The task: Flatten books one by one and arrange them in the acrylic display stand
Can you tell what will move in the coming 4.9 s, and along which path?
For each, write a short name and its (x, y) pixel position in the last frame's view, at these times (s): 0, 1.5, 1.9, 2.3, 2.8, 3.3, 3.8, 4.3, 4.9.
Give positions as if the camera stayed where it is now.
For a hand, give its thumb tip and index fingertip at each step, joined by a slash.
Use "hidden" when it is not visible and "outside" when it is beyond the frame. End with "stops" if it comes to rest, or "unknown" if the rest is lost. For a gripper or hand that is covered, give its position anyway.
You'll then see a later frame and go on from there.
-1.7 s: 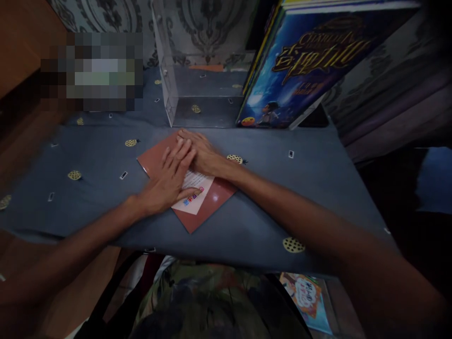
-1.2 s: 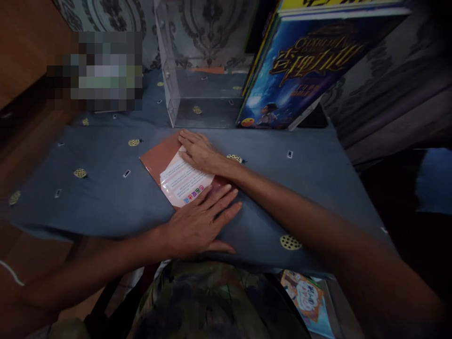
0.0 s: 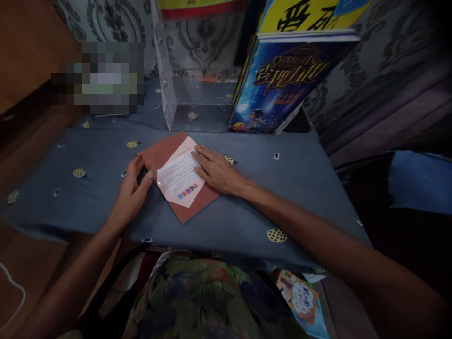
reddish-brown book with pale text panel: (181, 176) (212, 140) (213, 147) (214, 147) (201, 121) (193, 90) outside outside outside
left hand: (154, 171)/(147, 155) (196, 141)/(196, 121) (193, 146)/(193, 127) (190, 145)/(191, 126) (179, 128)/(178, 115) (165, 97)/(163, 88) outside outside outside
right hand: (195, 168)/(189, 154) (235, 145)/(227, 137) (240, 139)/(226, 137) (243, 136)/(226, 136) (229, 120)/(218, 123) (218, 98)/(212, 102) outside outside outside

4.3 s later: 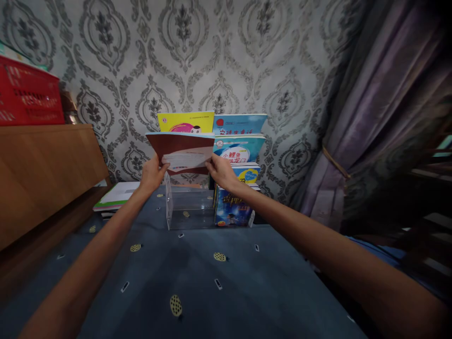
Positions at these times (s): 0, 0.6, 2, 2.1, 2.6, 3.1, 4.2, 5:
reddish-brown book with pale text panel: (185, 155) (182, 155) (187, 164) (187, 164) (188, 164) stops
left hand: (167, 164)/(165, 155) (167, 165)/(165, 156) (170, 170)/(168, 167) (170, 170)/(168, 167) (172, 170)/(170, 167) (172, 173)/(169, 170) (134, 206)/(126, 197) (128, 198)/(129, 198)
right hand: (207, 164)/(205, 165) (206, 160)/(203, 161) (208, 174)/(197, 157) (207, 178)/(196, 165) (205, 188)/(195, 179) (200, 208)/(190, 201) (201, 253)/(192, 250) (201, 253)/(193, 250)

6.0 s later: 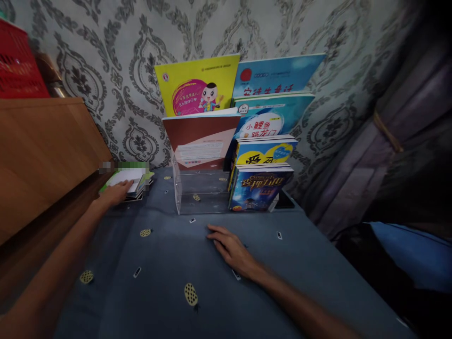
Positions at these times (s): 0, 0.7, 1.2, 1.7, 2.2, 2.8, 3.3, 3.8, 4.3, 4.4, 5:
thin white booklet: (126, 180) (138, 222) (163, 253) (208, 261) (206, 261) (210, 259) (222, 256) (223, 256) (222, 252) stops
left hand: (129, 192)/(135, 181) (148, 234)/(150, 229) (147, 227)/(149, 216) (173, 248)/(178, 234) (129, 221)/(126, 215) (161, 232)/(161, 219) unknown
right hand: (216, 241)/(205, 238) (214, 242)/(204, 240) (214, 242)/(204, 239) (202, 281)/(193, 266) (204, 272)/(198, 254) (201, 291)/(194, 258) (215, 288)/(204, 257) (218, 277)/(206, 256) (212, 250)/(202, 232) (210, 250)/(201, 232) (216, 253)/(213, 232)

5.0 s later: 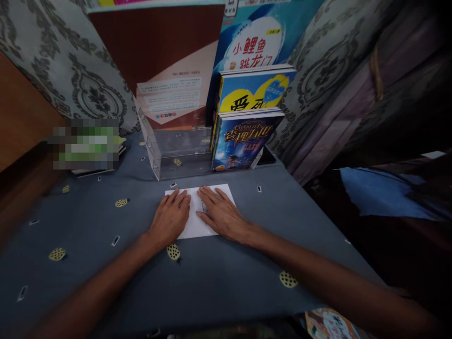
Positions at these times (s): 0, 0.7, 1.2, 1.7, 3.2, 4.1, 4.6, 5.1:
left hand: (187, 206)/(190, 197) (182, 205)/(184, 195) (167, 198)/(177, 194) (163, 192)/(169, 173) (173, 202)/(180, 196) (229, 216)/(240, 207) (234, 237)/(249, 229) (222, 243)/(239, 234)
right hand: (198, 212)/(195, 194) (214, 204)/(209, 190) (214, 203)/(208, 191) (178, 209)/(171, 201) (222, 200)/(211, 193) (230, 188)/(219, 179) (226, 195)/(217, 182) (222, 215)/(215, 190)

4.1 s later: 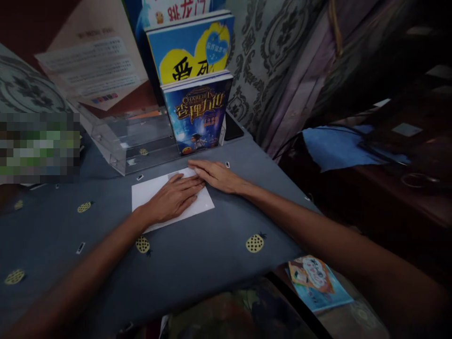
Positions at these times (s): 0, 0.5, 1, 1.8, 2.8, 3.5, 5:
thin white booklet: (170, 199) (170, 197) (166, 197) (161, 187) (149, 188) stops
left hand: (196, 197)/(208, 186) (201, 217)/(216, 206) (189, 226)/(205, 213) (177, 213)/(190, 200) (168, 215)/(179, 202) (128, 227)/(138, 210) (122, 215)/(128, 201)
right hand: (194, 170)/(185, 163) (192, 178)/(184, 166) (192, 198)/(184, 175) (193, 188)/(185, 179) (173, 205)/(161, 191) (173, 214)/(164, 194) (181, 229)/(170, 205)

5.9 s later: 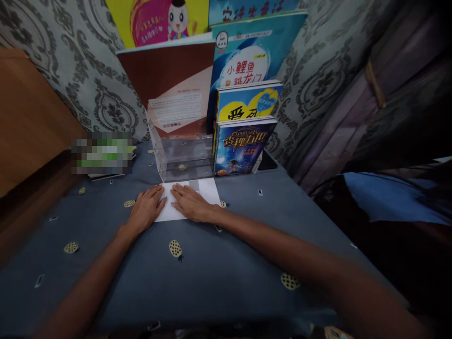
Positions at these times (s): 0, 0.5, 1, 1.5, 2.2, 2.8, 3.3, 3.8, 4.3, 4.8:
thin white booklet: (186, 199) (186, 199) (188, 199) (188, 198) (187, 200) (188, 201) (203, 238) (212, 290) (211, 233) (194, 208)
left hand: (164, 198)/(166, 190) (164, 198)/(166, 189) (165, 198)/(170, 191) (193, 216)/(201, 199) (176, 229)/(188, 215) (175, 230)/(185, 216) (181, 286)/(192, 242) (187, 318)/(204, 277) (175, 249)/(188, 251) (174, 202)/(181, 203)
right hand: (171, 204)/(170, 192) (190, 198)/(190, 185) (204, 194)/(203, 183) (205, 194)/(204, 182) (184, 227)/(180, 205) (204, 221)/(202, 198) (227, 298)/(217, 249) (246, 326)/(227, 328) (242, 242)/(238, 240) (217, 206)/(223, 216)

